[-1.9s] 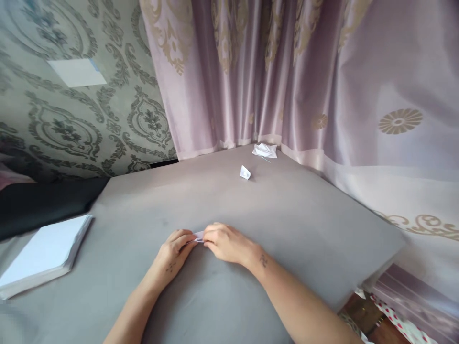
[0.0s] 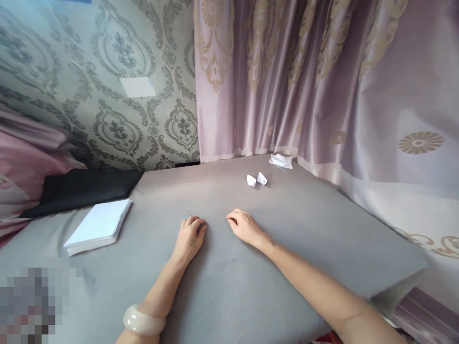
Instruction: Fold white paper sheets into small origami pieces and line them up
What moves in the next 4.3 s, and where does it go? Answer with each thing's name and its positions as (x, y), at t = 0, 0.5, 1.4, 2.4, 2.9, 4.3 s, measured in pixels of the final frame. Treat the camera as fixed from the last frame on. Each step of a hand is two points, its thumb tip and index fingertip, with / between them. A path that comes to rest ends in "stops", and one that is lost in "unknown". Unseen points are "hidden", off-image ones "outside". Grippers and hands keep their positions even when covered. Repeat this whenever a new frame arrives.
small white origami boat: (251, 181) (251, 179) (201, 215) (209, 218) (210, 217) (252, 180)
left hand: (204, 226)/(207, 223) (204, 224)/(207, 224) (199, 214)/(203, 214) (209, 221)/(210, 223) (212, 221)/(214, 224) (200, 215)/(205, 215)
right hand: (231, 220)/(226, 221) (251, 188)/(247, 184) (213, 225)/(214, 225) (216, 220)/(216, 223) (216, 216)/(216, 225) (256, 186)/(252, 188)

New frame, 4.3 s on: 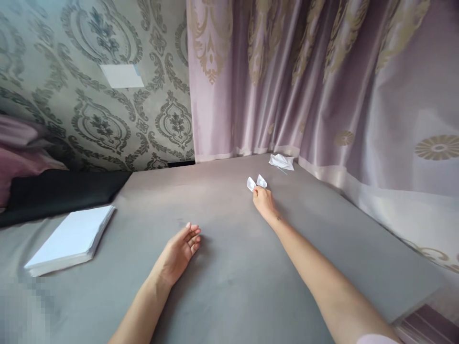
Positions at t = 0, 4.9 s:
right hand: (255, 191)/(251, 192) (215, 247)/(210, 241)

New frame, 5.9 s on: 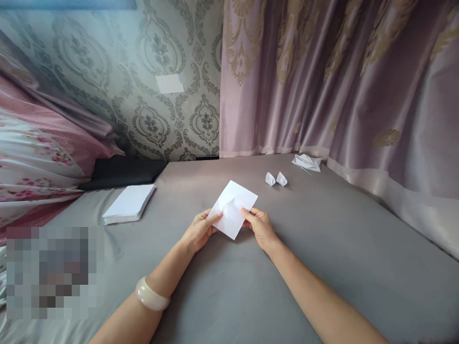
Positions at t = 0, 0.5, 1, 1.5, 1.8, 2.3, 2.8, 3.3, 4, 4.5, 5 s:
left hand: (225, 213)/(227, 211) (225, 215)/(225, 211) (215, 212)/(220, 214) (220, 221)/(223, 225) (221, 217)/(218, 224) (219, 216)/(216, 223) (218, 216)/(216, 223) (217, 217)/(214, 217) (227, 234)/(229, 218) (217, 234)/(220, 223) (211, 227)/(211, 234)
right hand: (240, 208)/(237, 210) (246, 202)/(244, 200) (247, 220)/(234, 213) (242, 222)/(237, 227) (242, 214)/(243, 226) (242, 215)/(245, 226) (243, 215)/(246, 226) (243, 215)/(245, 219) (225, 231)/(228, 212) (224, 236)/(222, 220) (245, 226)/(243, 227)

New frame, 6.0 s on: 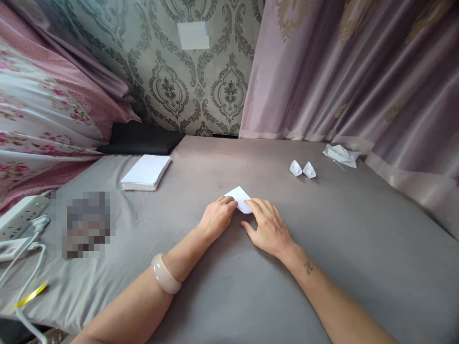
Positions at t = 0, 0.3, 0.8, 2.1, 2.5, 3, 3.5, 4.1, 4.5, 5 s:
white paper sheet: (240, 199) (244, 203) (243, 202) (245, 203) (245, 203) (248, 203) (246, 202) (245, 203) (246, 203) (243, 197)
left hand: (235, 207)/(238, 210) (239, 211)/(242, 213) (239, 212)/(240, 218) (237, 205)/(234, 213) (237, 205)/(233, 213) (239, 209)/(241, 212) (237, 223)/(241, 212) (231, 221)/(234, 221) (236, 208)/(234, 204) (236, 204)/(236, 204)
right hand: (247, 219)/(244, 206) (255, 218)/(246, 212) (256, 212)/(250, 211) (253, 202)/(258, 211) (253, 201)/(258, 211) (257, 202)/(254, 202) (238, 226)/(236, 204) (242, 224)/(248, 207) (255, 213)/(255, 208) (255, 205)/(256, 191)

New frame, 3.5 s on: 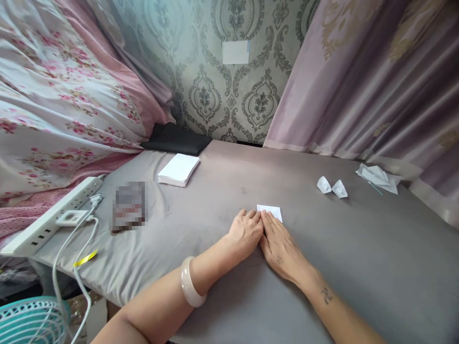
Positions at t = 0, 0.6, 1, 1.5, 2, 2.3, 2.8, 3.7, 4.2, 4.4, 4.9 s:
left hand: (260, 231)/(264, 221) (254, 228)/(256, 229) (259, 216)/(256, 212) (260, 212)/(260, 212) (265, 218)/(266, 218) (257, 213)/(258, 216) (253, 219)/(254, 222) (261, 220)/(259, 225) (260, 219)/(261, 221) stops
right hand: (260, 234)/(259, 213) (264, 234)/(271, 218) (278, 225)/(278, 219) (279, 216)/(282, 202) (278, 220)/(268, 217) (279, 221)/(269, 220) (280, 226)/(269, 223) (277, 228)/(268, 222) (276, 225)/(271, 225) (275, 223)/(272, 224) (275, 217)/(275, 224)

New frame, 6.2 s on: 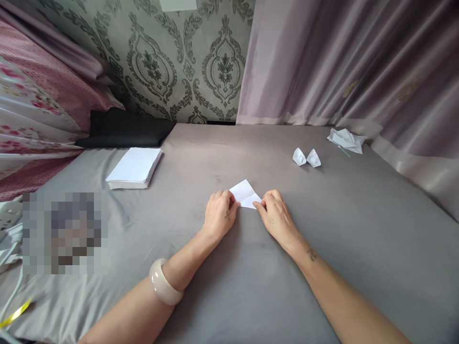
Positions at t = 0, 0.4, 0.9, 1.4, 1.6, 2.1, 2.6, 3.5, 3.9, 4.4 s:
left hand: (236, 203)/(235, 203) (241, 214)/(243, 216) (229, 194)/(231, 189) (233, 207)/(238, 202) (241, 221)/(249, 208) (243, 206)/(246, 206) (244, 199)/(241, 203) (239, 197)/(236, 202) (239, 196)/(236, 202) (239, 197)/(237, 196)
right hand: (256, 202)/(260, 206) (254, 211)/(240, 201) (245, 216)/(247, 201) (251, 203)/(248, 202) (256, 207)/(246, 204) (263, 206)/(249, 204) (258, 207)/(252, 211) (255, 203)/(255, 210) (253, 202)/(254, 209) (260, 206)/(245, 204)

